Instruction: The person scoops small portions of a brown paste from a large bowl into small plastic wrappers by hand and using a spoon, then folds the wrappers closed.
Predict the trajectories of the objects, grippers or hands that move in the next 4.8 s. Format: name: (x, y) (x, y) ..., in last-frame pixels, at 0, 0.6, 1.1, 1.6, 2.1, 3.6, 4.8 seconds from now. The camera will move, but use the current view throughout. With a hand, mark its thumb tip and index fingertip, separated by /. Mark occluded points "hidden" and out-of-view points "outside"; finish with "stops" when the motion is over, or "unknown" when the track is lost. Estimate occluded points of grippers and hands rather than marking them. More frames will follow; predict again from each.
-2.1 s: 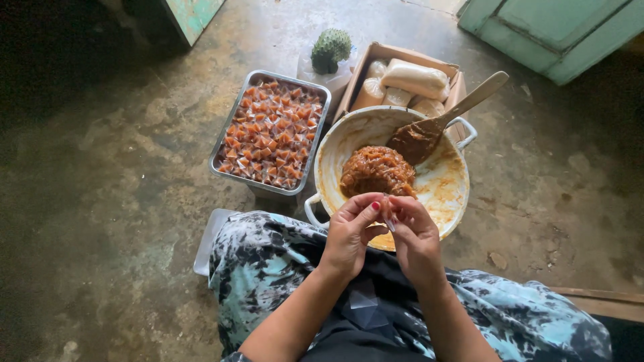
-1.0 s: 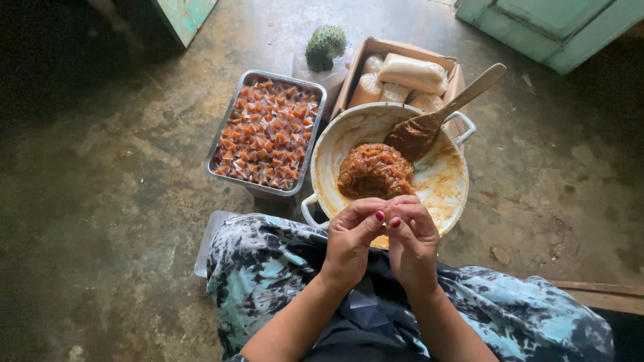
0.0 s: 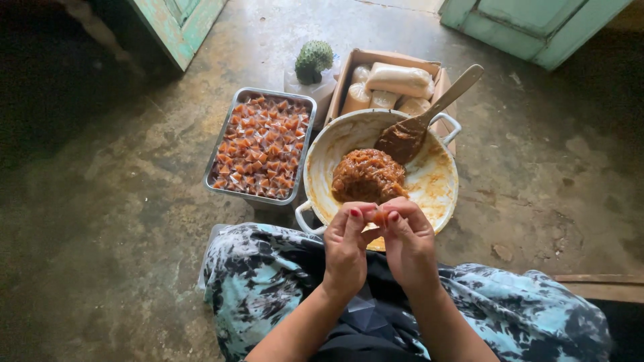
small plastic wrapper filled with brown paste: (376, 216) (387, 216) (385, 212) (379, 209) (381, 211) (269, 140) hidden
small metal spoon: hidden hidden hidden hidden hidden (401, 228) (367, 194)
left hand: (355, 212)/(372, 210) (386, 225)/(385, 217) (376, 216)/(380, 211) (370, 210)/(369, 209) (376, 220)/(377, 217) (285, 142)/(267, 140) (306, 227)/(298, 216)
right hand: (395, 215)/(388, 213) (394, 224)/(393, 221) (393, 219)/(390, 221) (389, 207)/(388, 210) (390, 217)/(390, 213) (406, 229)/(415, 229) (373, 204)/(363, 192)

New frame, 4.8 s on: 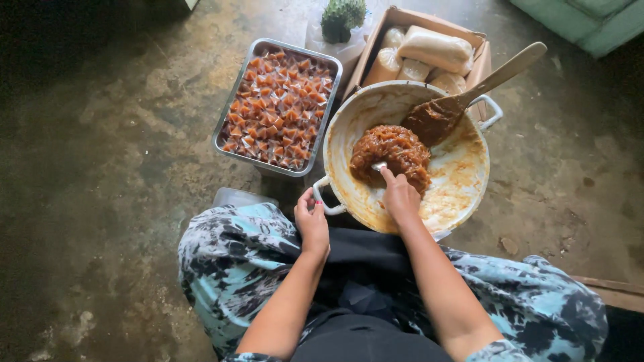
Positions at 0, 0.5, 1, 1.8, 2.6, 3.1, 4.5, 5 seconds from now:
small metal spoon: (387, 175) (391, 174) (388, 181) (391, 188) (393, 194) (393, 199) (388, 203) (405, 195)
left hand: (319, 202)/(311, 190) (320, 206)/(312, 190) (322, 204)/(315, 189) (321, 203)/(314, 190) (319, 203)/(312, 191) (319, 202)/(313, 189) (321, 203)/(314, 190) (358, 284)/(356, 271)
right hand: (393, 187)/(383, 172) (398, 185)/(386, 170) (396, 191)/(384, 178) (399, 196)/(386, 186) (400, 199)/(390, 190) (399, 200)/(390, 195) (391, 208)/(384, 210) (414, 199)/(405, 189)

